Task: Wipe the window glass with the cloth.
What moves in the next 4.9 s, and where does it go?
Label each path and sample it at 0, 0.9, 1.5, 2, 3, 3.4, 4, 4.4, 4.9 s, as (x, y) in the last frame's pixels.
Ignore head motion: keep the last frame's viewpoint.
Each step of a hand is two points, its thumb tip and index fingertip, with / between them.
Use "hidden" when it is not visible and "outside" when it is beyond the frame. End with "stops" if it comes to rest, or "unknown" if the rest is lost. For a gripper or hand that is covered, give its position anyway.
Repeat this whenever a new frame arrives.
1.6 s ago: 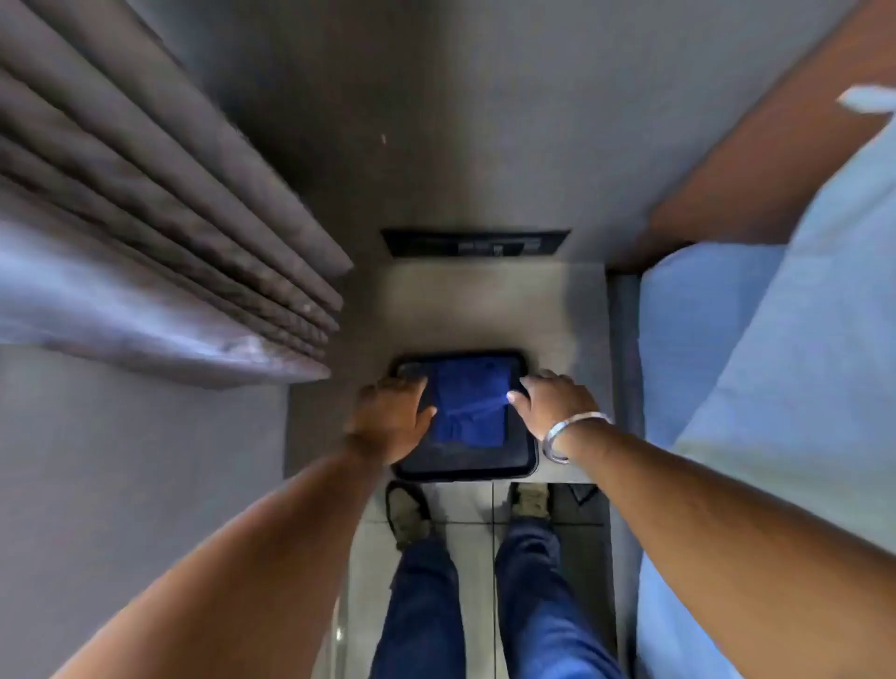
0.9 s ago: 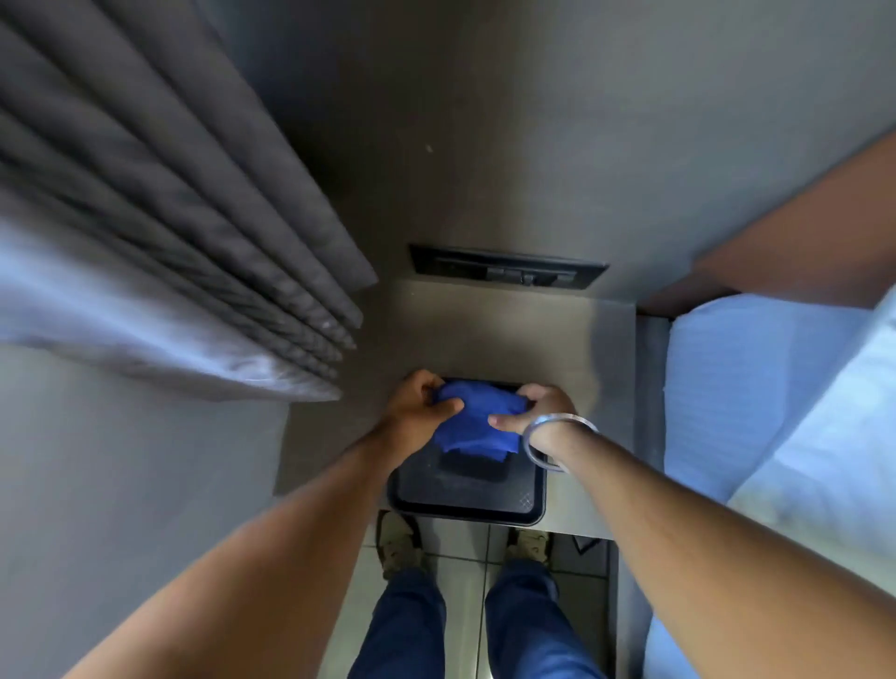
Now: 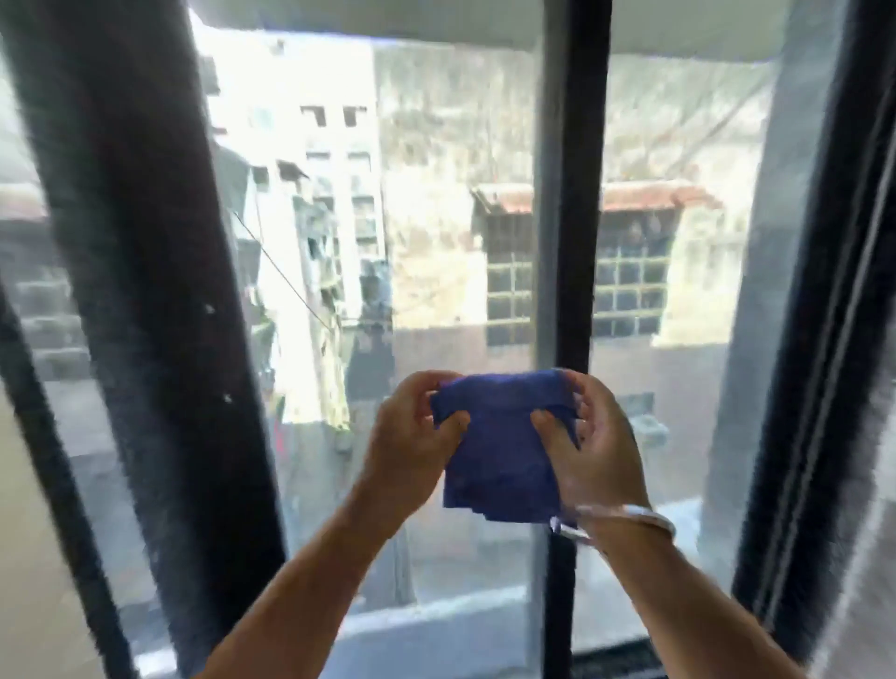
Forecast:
blue cloth: (504, 445) (485, 282) (427, 235) (371, 246) (343, 334) (350, 342) (417, 316) (441, 289) (472, 271)
left hand: (468, 419)/(461, 390) (347, 388)/(285, 343) (349, 389)/(286, 343) (348, 388)/(290, 344) (262, 136)/(222, 56) (264, 139)/(220, 58) (264, 138)/(221, 56) (266, 137)/(224, 58) (270, 261)/(205, 195)
right hand: (539, 411)/(548, 374) (461, 309)/(501, 249) (393, 271)/(393, 208) (343, 283)/(333, 224) (343, 375)/(314, 327) (358, 376)/(319, 335) (407, 341)/(379, 300) (427, 317)/(403, 273) (448, 298)/(443, 244)

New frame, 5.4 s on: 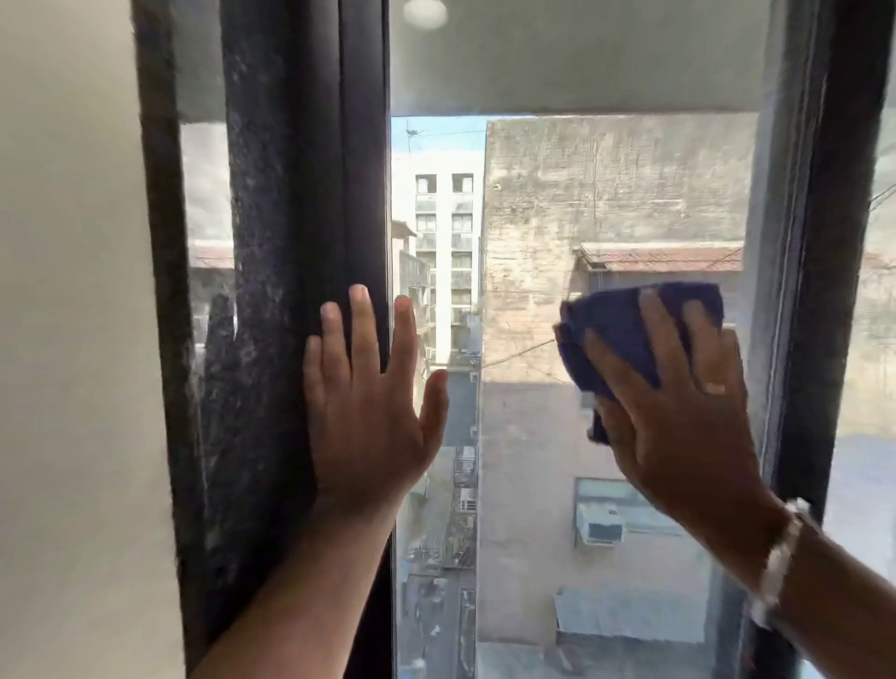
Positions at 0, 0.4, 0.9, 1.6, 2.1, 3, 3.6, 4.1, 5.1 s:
blue cloth: (640, 350) (668, 342) (675, 281) (523, 347) (585, 444) (456, 465) (608, 448) (592, 383) outside
left hand: (435, 363)/(392, 297) (438, 366)/(399, 301) (439, 366)/(399, 301) (437, 364)/(398, 303) (434, 364)/(399, 301) (480, 254)/(451, 169) (479, 257)/(452, 173) (476, 255)/(453, 172) outside/(875, 204)
right hand: (606, 378)/(599, 317) (623, 372)/(624, 311) (620, 307)/(637, 249) (511, 389)/(492, 334) (577, 480)/(551, 425) (468, 529)/(421, 471) (604, 488)/(569, 438) (584, 434)/(551, 376) outside

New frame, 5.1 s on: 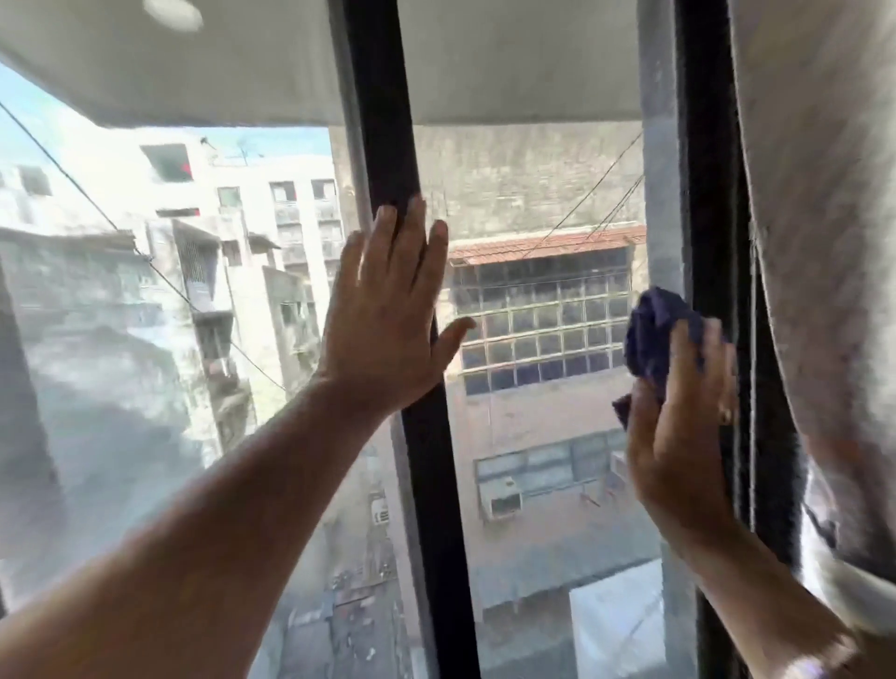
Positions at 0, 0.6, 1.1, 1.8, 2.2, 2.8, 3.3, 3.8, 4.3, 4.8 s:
blue cloth: (669, 354) (574, 386) (611, 398) (513, 401) (589, 415) (636, 437) (638, 383) (613, 359) (617, 306) (657, 312)
left hand: (471, 309)/(433, 219) (488, 315)/(421, 220) (493, 319)/(427, 220) (494, 318)/(433, 221) (486, 329)/(427, 235) (498, 338)/(433, 238) stops
right hand: (646, 378)/(675, 325) (546, 408)/(545, 365) (578, 415)/(586, 374) (502, 427)/(485, 388) (568, 439)/(565, 397) (605, 461)/(602, 423) (600, 399)/(614, 354) (580, 379)/(583, 333) (581, 330)/(588, 278) (622, 324)/(639, 281)

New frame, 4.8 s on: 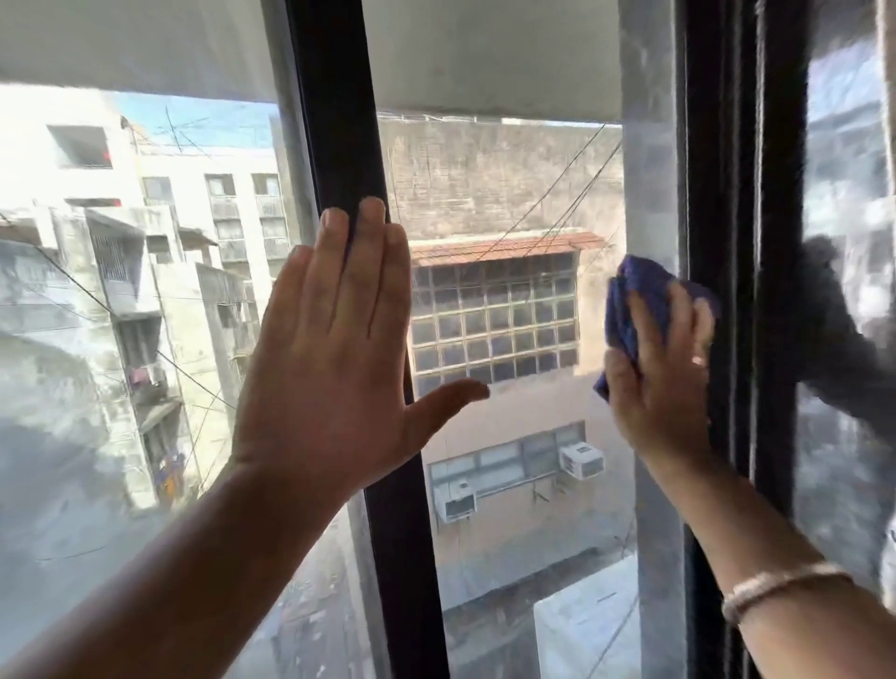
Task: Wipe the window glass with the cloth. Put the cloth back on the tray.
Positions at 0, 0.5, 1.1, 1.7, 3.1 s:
blue cloth: (655, 321) (616, 419) (525, 250) (523, 512) hidden
right hand: (617, 335)/(632, 284) (568, 449)/(583, 394) (487, 292)/(491, 225) (490, 561)/(479, 492) unknown

